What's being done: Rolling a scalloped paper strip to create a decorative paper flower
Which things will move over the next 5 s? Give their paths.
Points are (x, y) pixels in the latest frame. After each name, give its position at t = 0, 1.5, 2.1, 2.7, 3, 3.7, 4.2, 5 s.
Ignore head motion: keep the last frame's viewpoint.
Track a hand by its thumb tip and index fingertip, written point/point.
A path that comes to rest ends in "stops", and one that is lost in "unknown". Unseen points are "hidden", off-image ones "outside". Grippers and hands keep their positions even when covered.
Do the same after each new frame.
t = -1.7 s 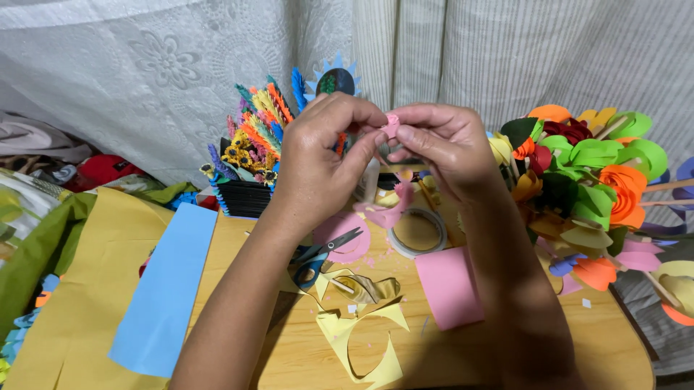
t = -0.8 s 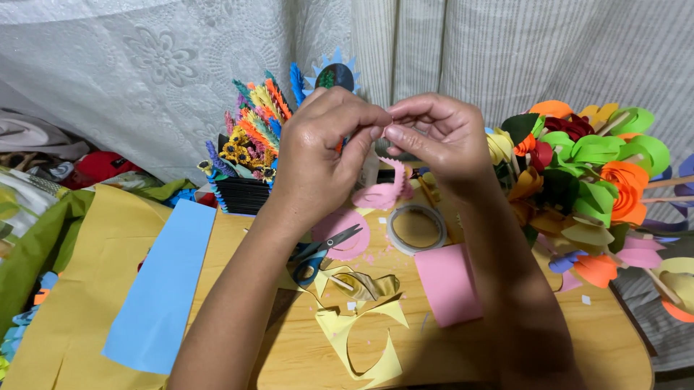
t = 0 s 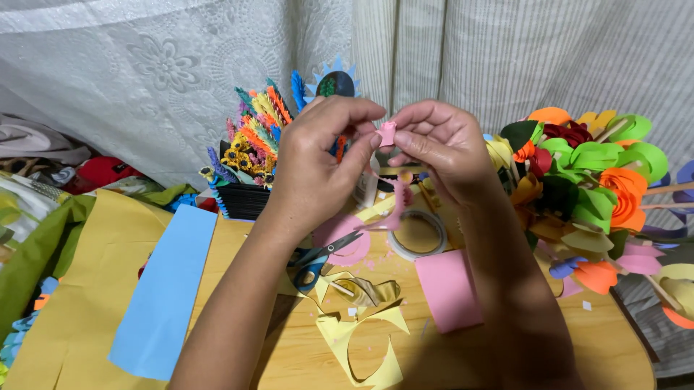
left hand: (378, 134)/(381, 116) (397, 141)/(389, 127) (383, 130)/(381, 120) (384, 131)/(385, 123) (390, 127)/(385, 123) (389, 129)/(384, 121) (382, 133)/(379, 114) (378, 129)/(377, 113)
right hand: (395, 138)/(394, 128) (393, 133)/(400, 120) (393, 143)/(396, 111) (400, 129)/(405, 103) (397, 131)/(395, 114) (395, 138)/(395, 118) (398, 130)/(399, 117) (398, 128)/(398, 113)

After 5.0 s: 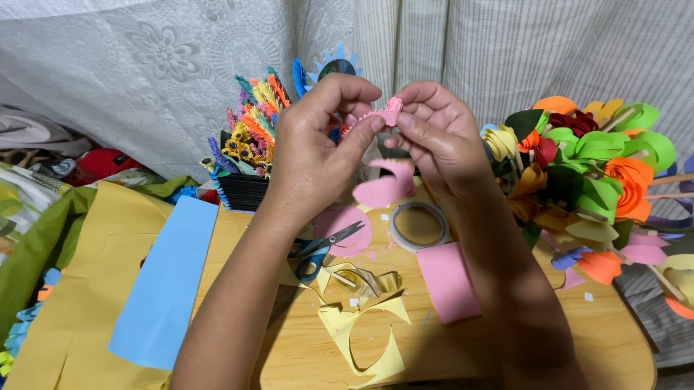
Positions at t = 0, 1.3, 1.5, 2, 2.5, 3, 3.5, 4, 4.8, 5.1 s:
left hand: (378, 117)/(377, 100) (387, 118)/(376, 105) (388, 118)/(379, 106) (389, 118)/(384, 110) (390, 119)/(383, 112) (377, 118)/(378, 93) (378, 115)/(381, 103) (385, 119)/(386, 109) (387, 118)/(368, 131) (392, 125)/(383, 124)
right hand: (400, 117)/(399, 101) (394, 121)/(387, 111) (398, 117)/(388, 112) (399, 117)/(383, 114) (395, 119)/(385, 115) (395, 117)/(389, 107) (402, 115)/(394, 107) (400, 114)/(391, 101) stops

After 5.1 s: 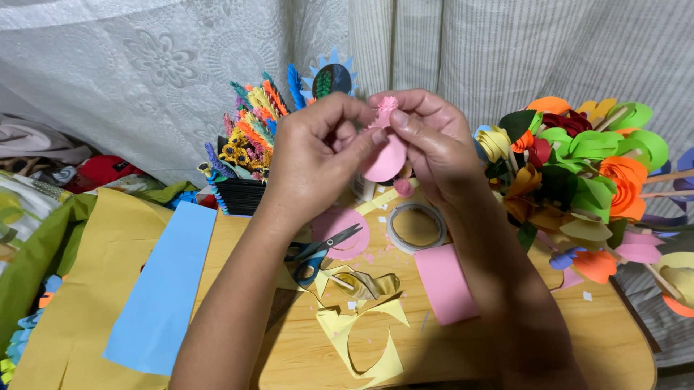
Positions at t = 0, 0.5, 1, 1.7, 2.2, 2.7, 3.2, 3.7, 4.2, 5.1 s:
left hand: (385, 128)/(376, 127) (374, 124)/(369, 131) (367, 129)/(363, 130) (370, 127)/(355, 128) (371, 135)/(370, 117) (367, 126)/(368, 114) (376, 129)/(377, 110) (378, 135)/(377, 119) (376, 131)/(368, 106) (379, 130)/(371, 120)
right hand: (393, 115)/(384, 103) (395, 119)/(390, 111) (395, 127)/(389, 119) (392, 130)/(384, 124) (386, 133)/(390, 123) (399, 129)/(397, 104) (387, 127)/(396, 103) (377, 136)/(383, 103) (378, 127)/(384, 110) (379, 129)/(385, 115)

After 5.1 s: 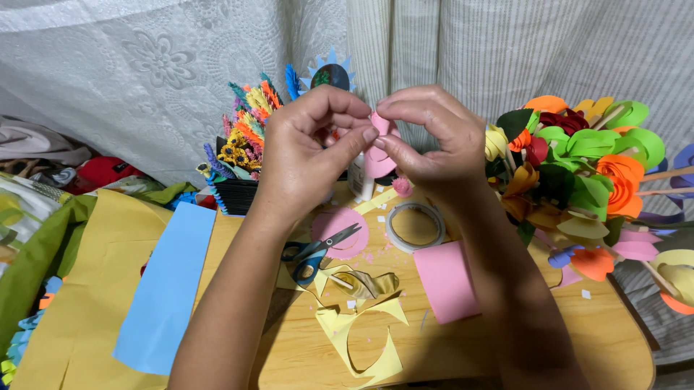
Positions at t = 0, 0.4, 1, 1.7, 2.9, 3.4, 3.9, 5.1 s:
pink scalloped paper spiral: (380, 128) (373, 122) (371, 122) (374, 128) (367, 128) (366, 135) (365, 128) (366, 124)
left hand: (375, 130)/(367, 119) (376, 126)/(361, 113) (373, 121)/(358, 111) (372, 129)/(359, 113) (368, 124)/(355, 117) (364, 123)/(360, 102) (361, 120)/(355, 115) (362, 116)/(353, 108)
right hand: (375, 128)/(381, 115) (378, 140)/(391, 72) (386, 126)/(390, 107) (384, 138)/(376, 100) (369, 148)/(358, 117) (374, 133)/(376, 106) (380, 126)/(380, 106) (393, 101)/(352, 149)

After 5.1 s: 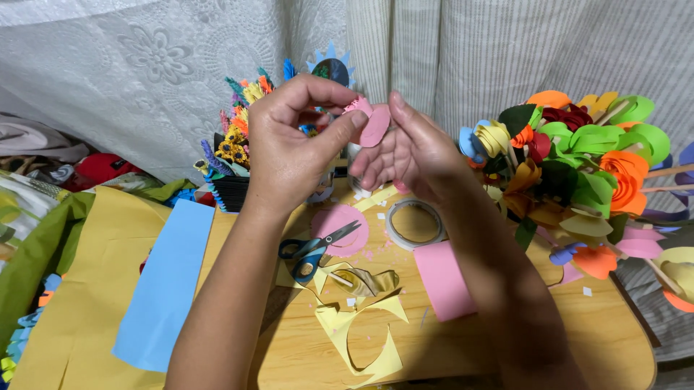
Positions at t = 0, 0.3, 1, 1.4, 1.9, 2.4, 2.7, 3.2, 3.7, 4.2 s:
left hand: (363, 110)/(354, 102) (369, 109)/(360, 112) (359, 111)/(353, 108) (364, 106)/(355, 105) (365, 116)/(359, 111) (368, 108)/(359, 111) (369, 110)/(360, 114) (361, 114)/(361, 111) (365, 114)/(367, 105) (360, 116)/(369, 100)
right hand: (395, 95)/(353, 144) (401, 100)/(369, 119) (372, 124)/(377, 95) (369, 127)/(373, 102) (369, 122)/(379, 104) (376, 117)/(362, 108) (375, 124)/(367, 103) (376, 118)/(376, 113) (374, 116)/(374, 107) (374, 116)/(377, 107)

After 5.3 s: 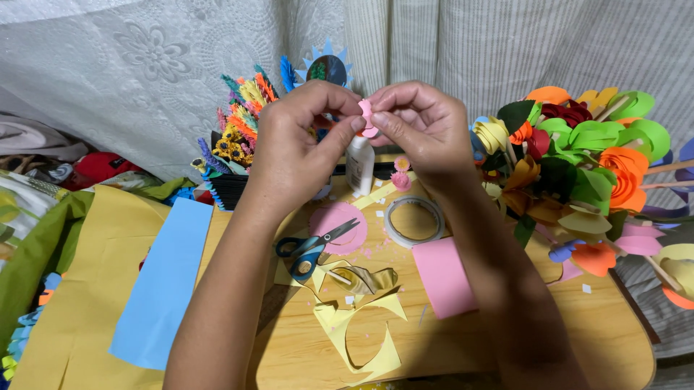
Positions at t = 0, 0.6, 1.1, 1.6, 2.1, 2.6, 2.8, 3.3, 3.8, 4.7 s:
left hand: (360, 117)/(358, 120) (360, 128)/(349, 122) (353, 111)/(341, 111) (356, 110)/(356, 88) (365, 123)/(368, 115) (368, 130)/(368, 117) (354, 116)/(351, 101) (352, 115)/(347, 96) (351, 117)/(354, 96) (358, 109)/(360, 100)
right hand: (373, 116)/(377, 113) (370, 123)/(374, 119) (367, 130)/(369, 111) (380, 122)/(372, 98) (382, 119)/(385, 97) (376, 120)/(383, 98) (375, 122)/(376, 113) (365, 130)/(369, 113) (365, 123)/(372, 104) (374, 112)/(374, 94)

